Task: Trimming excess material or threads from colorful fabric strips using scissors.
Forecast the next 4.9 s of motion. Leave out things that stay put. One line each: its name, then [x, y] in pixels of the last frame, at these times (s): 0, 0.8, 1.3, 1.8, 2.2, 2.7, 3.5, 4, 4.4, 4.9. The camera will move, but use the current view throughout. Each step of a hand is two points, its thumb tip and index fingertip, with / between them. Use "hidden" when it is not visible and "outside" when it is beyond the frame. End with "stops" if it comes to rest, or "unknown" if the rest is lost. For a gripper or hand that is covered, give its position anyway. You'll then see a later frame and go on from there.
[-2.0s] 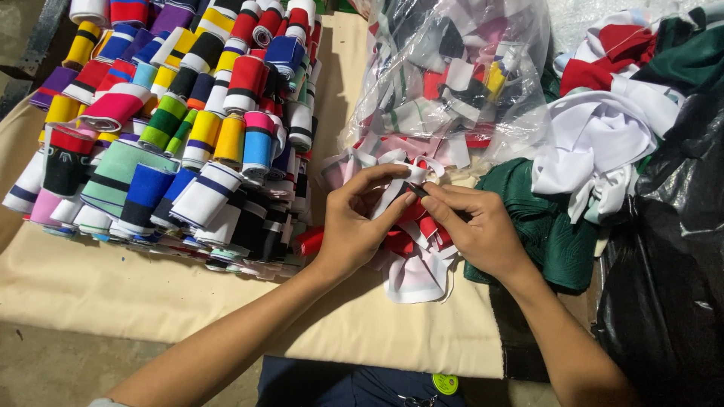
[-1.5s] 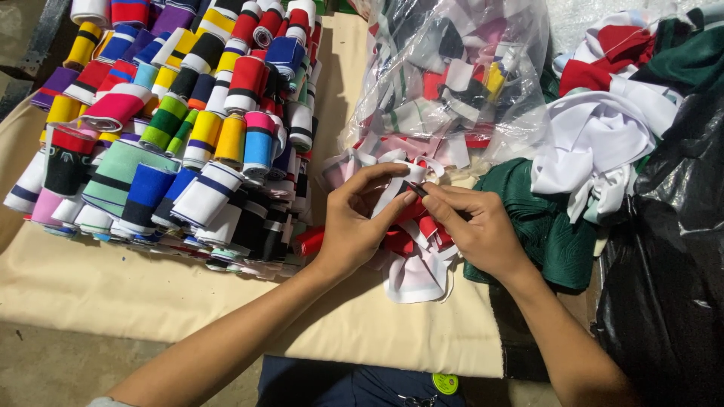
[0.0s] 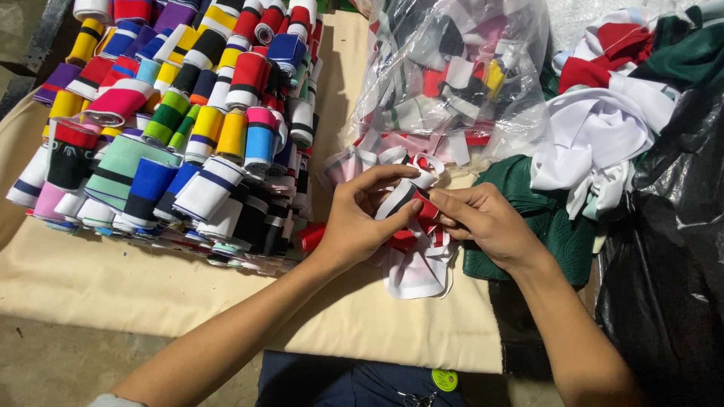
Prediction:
right hand: [439, 197]/[419, 197] [440, 200]/[421, 202] [441, 199]/[421, 204] [439, 199]/[421, 207] [437, 200]/[419, 210] [439, 198]/[419, 207] [438, 200]/[418, 197] [441, 192]/[420, 193] [437, 193]/[427, 215] [434, 195]/[424, 217]

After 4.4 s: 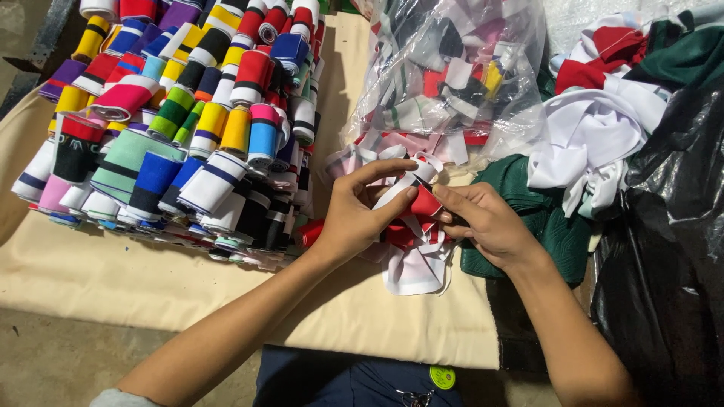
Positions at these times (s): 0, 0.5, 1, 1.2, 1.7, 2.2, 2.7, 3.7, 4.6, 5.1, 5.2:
red, black and white striped fabric strip: [415, 193] [417, 196] [415, 197] [416, 197] [414, 194] [414, 195] [415, 197] [413, 198] [381, 196] stops
black thread snips: [427, 185] [424, 188] [423, 188] [424, 188] [424, 187] [424, 187] [424, 188] [422, 188] [408, 194] [410, 192] [413, 196]
left hand: [413, 189]/[411, 161] [417, 196]/[416, 162] [417, 196]/[417, 162] [417, 196]/[417, 162] [413, 194]/[411, 160] [412, 195]/[412, 163] [414, 196]/[414, 161] [415, 198]/[416, 161] [379, 200]/[362, 160] [384, 206]/[361, 157] [385, 205]/[358, 158]
right hand: [436, 190]/[427, 212] [434, 192]/[424, 214] [433, 192]/[421, 213] [433, 192]/[420, 210] [434, 193]/[416, 203] [435, 194]/[418, 202] [435, 194]/[417, 202] [435, 193]/[416, 201] [394, 202]/[385, 182] [395, 202]/[396, 192] [392, 207]/[395, 202]

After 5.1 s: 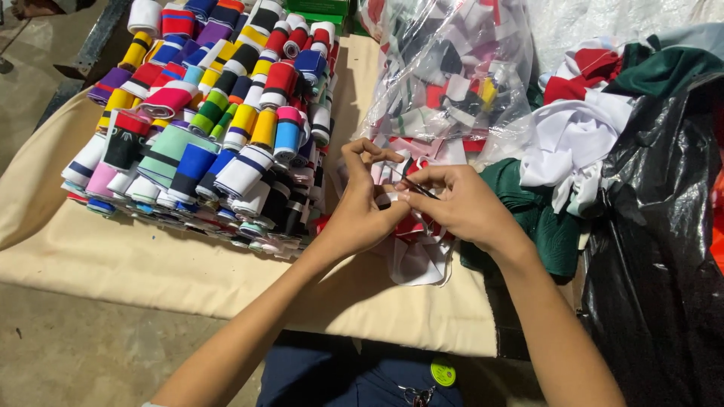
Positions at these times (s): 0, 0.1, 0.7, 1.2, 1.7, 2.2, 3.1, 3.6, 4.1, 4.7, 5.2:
red, black and white striped fabric strip: [394, 189] [393, 189] [398, 170] [418, 175] [407, 174] [407, 173] [398, 170] stops
black thread snips: [419, 189] [422, 193] [467, 171] [466, 176] [442, 186] [446, 187] [424, 190] [421, 209] [422, 206] [419, 192] [418, 190]
left hand: [396, 200]/[376, 156] [397, 199]/[374, 156] [380, 138]/[383, 135] [411, 145]/[400, 175] [405, 172]/[410, 154] [414, 179]/[412, 159] [405, 173]/[396, 158] [402, 174]/[390, 155] stops
right hand: [405, 197]/[406, 190] [402, 201]/[405, 199] [443, 185]/[443, 197] [433, 177]/[440, 192] [423, 191]/[426, 188] [429, 183]/[430, 179] [425, 194]/[403, 208] [428, 192]/[415, 234] [424, 186]/[411, 222] [423, 185]/[420, 224] [425, 185]/[420, 223]

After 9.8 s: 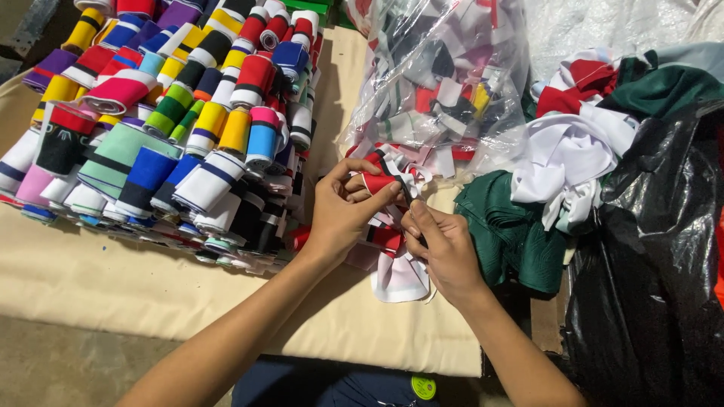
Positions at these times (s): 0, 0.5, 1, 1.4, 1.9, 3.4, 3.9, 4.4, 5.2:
red, black and white striped fabric strip: [387, 182] [386, 182] [386, 178] [378, 172] [378, 170] [381, 183] stops
left hand: [401, 187]/[383, 170] [397, 188]/[378, 165] [397, 190]/[374, 156] [386, 173]/[384, 160] [392, 185]/[371, 149] [396, 191]/[375, 158] [398, 192]/[376, 157] [397, 192]/[382, 167] [396, 190]/[382, 160]
right hand: [417, 199]/[413, 238] [419, 191]/[406, 230] [416, 200]/[397, 226] [416, 192]/[399, 229] [419, 201]/[402, 234] [418, 203]/[418, 238] stops

